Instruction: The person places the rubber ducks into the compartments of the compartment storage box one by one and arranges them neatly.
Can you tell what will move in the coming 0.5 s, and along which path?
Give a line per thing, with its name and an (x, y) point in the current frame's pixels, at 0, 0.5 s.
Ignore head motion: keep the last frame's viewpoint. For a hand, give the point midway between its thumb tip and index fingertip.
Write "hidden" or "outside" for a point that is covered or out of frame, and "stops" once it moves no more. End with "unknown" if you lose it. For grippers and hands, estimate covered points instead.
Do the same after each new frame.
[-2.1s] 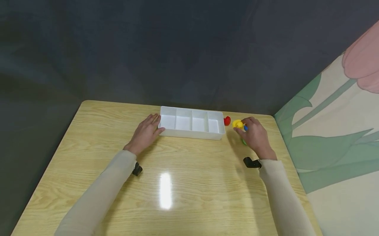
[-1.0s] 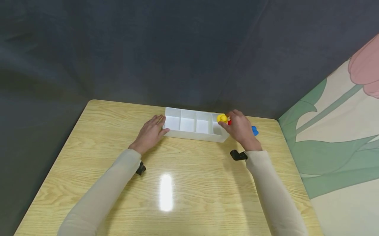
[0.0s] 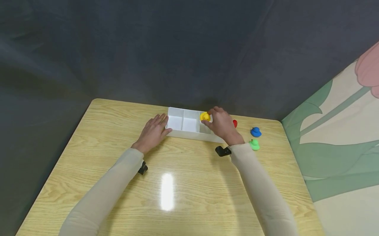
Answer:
yellow rubber duck: (205, 117) (196, 117)
right hand: (209, 119) (200, 119)

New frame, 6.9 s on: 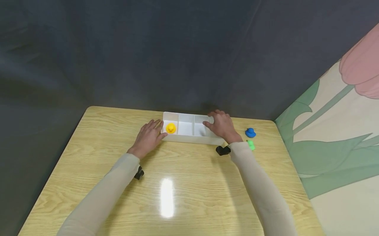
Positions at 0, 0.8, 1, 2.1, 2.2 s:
right hand: (210, 119) (225, 123) (229, 124) (246, 130) (247, 131)

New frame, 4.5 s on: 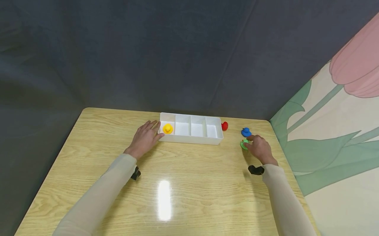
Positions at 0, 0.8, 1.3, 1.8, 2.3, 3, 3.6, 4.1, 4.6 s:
green rubber duck: (245, 144) (246, 143) (246, 140) (245, 134) (243, 132) (238, 129) (226, 122) (214, 120) (203, 120)
right hand: (250, 141) (250, 141) (251, 138) (249, 132) (248, 130) (242, 128) (230, 121) (217, 120) (206, 121)

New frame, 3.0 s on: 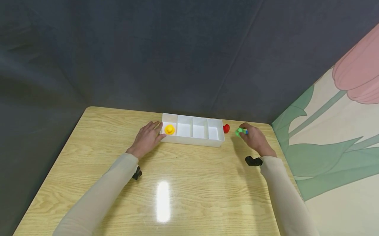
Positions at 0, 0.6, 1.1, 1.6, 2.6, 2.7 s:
green rubber duck: (240, 132) (228, 124) (216, 122) (205, 122) (191, 123) (190, 124)
right hand: (244, 130) (231, 124) (219, 122) (208, 122) (194, 125) (193, 125)

